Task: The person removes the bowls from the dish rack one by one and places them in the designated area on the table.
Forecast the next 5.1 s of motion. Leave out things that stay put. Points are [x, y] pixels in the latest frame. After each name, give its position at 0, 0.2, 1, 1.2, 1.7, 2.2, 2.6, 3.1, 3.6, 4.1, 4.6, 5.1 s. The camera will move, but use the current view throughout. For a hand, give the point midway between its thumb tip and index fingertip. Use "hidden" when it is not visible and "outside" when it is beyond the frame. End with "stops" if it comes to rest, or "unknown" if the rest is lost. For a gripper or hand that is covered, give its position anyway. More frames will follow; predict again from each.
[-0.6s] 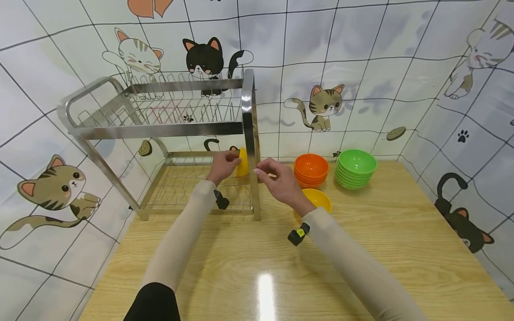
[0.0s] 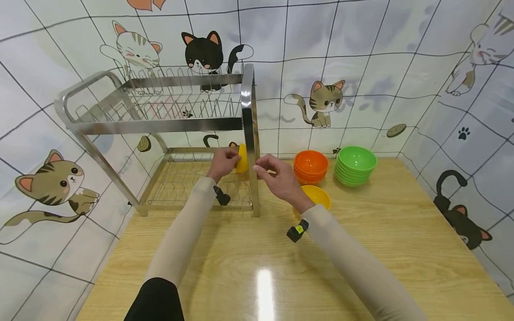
yellow plastic bowl: [243, 159] [242, 158] [239, 155] [238, 154] [235, 154] [230, 159] [229, 166] [227, 178] [231, 193] [247, 207] [264, 204] [275, 202]
left hand: [243, 156] [242, 156] [236, 152] [234, 151] [231, 153] [226, 160] [226, 171] [226, 188] [228, 206] [241, 223] [257, 223] [265, 221]
right hand: [257, 168] [257, 168] [257, 167] [257, 168] [257, 168] [257, 168] [258, 168] [258, 168] [260, 170] [275, 180] [289, 208] [296, 223]

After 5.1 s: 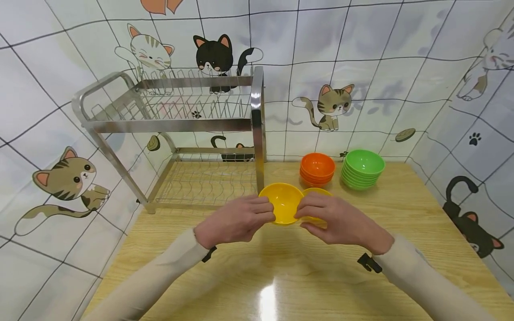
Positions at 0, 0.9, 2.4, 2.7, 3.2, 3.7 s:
yellow plastic bowl: [282, 203] [293, 195] [317, 197] [316, 199] stops
left hand: [271, 222] [272, 197] [262, 168] stops
right hand: [302, 224] [310, 219] [328, 217] stops

